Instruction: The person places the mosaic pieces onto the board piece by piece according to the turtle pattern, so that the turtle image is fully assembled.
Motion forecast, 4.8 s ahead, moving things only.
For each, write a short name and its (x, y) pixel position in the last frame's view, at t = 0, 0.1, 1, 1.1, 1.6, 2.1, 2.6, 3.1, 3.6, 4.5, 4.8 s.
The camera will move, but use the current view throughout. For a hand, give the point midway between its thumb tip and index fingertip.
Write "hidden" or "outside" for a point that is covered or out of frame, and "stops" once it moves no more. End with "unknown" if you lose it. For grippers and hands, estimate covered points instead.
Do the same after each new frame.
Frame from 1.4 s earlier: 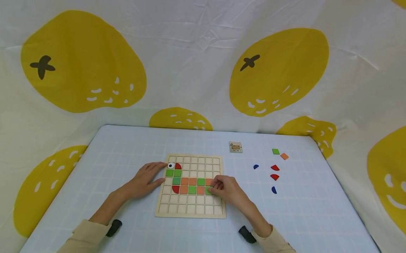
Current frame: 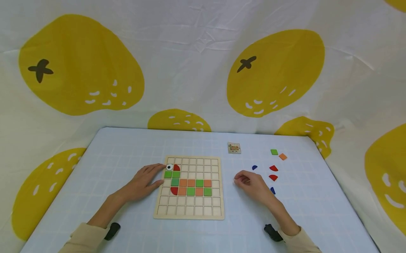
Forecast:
green square tile: (274, 152) (274, 152) (274, 152) (274, 152) (274, 152) (274, 152) (271, 152) (268, 153) (261, 154) (235, 160) (225, 162)
right hand: (234, 183) (236, 182) (263, 162) (265, 160) (269, 154) (273, 153) (272, 154) (269, 153) (262, 154) (236, 161) (225, 163)

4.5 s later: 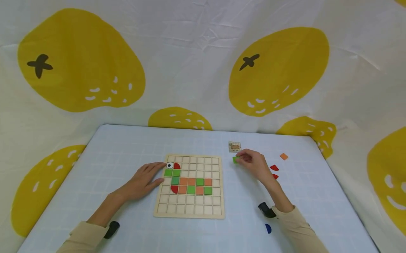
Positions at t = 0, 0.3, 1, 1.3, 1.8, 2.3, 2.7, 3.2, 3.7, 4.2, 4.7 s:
green square tile: (236, 160) (225, 161) (205, 167) (198, 168) (192, 172) stops
right hand: (237, 160) (226, 163) (205, 167) (198, 169) (192, 172) (191, 174) (198, 170) (216, 164) (234, 161) (252, 158) (265, 156)

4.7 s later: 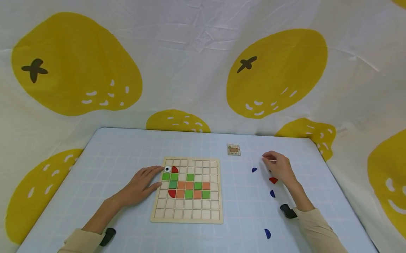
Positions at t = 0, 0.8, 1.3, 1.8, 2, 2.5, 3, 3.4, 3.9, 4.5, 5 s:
orange square tile: (283, 159) (283, 159) (283, 159) (282, 160) (280, 160) (273, 161) (261, 162) (250, 163) (237, 163) (221, 165) (208, 170)
right hand: (264, 158) (280, 157) (282, 159) (281, 160) (280, 160) (274, 160) (262, 161) (251, 162) (238, 163) (220, 166) (208, 170)

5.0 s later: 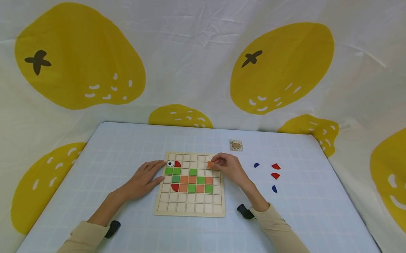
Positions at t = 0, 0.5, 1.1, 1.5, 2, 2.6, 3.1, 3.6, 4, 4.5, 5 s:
orange square tile: (211, 165) (203, 169) (201, 172) stops
red quarter-circle tile: (275, 175) (275, 175) (275, 175) (275, 175) (275, 175) (275, 175) (275, 175) (276, 175) (276, 175) (276, 175) (265, 171)
right hand: (211, 165) (203, 169) (200, 173) (203, 173) (216, 170) (240, 167) (258, 166) (272, 171) (276, 177) (274, 178) (264, 173)

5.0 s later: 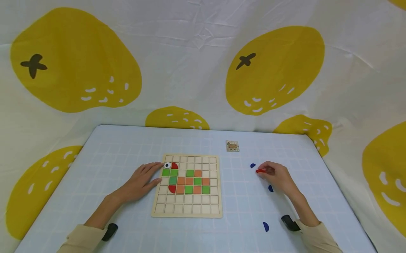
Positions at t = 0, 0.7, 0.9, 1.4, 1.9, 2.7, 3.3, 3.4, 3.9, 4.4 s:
red quarter-circle tile: (260, 171) (242, 163) (235, 162) (223, 161) (209, 161) (190, 165) (183, 170) (182, 171) (181, 173) (182, 174)
right hand: (260, 173) (242, 165) (235, 163) (222, 163) (208, 162) (189, 165) (180, 170) stops

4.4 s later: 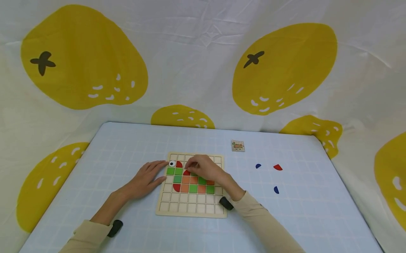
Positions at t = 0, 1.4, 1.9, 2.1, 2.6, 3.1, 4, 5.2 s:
red quarter-circle tile: (278, 167) (278, 167) (278, 167) hidden hidden hidden (275, 164) (240, 161)
right hand: (186, 170) (226, 163) (245, 163) (253, 162) (270, 163) (276, 166) (272, 166) (239, 160)

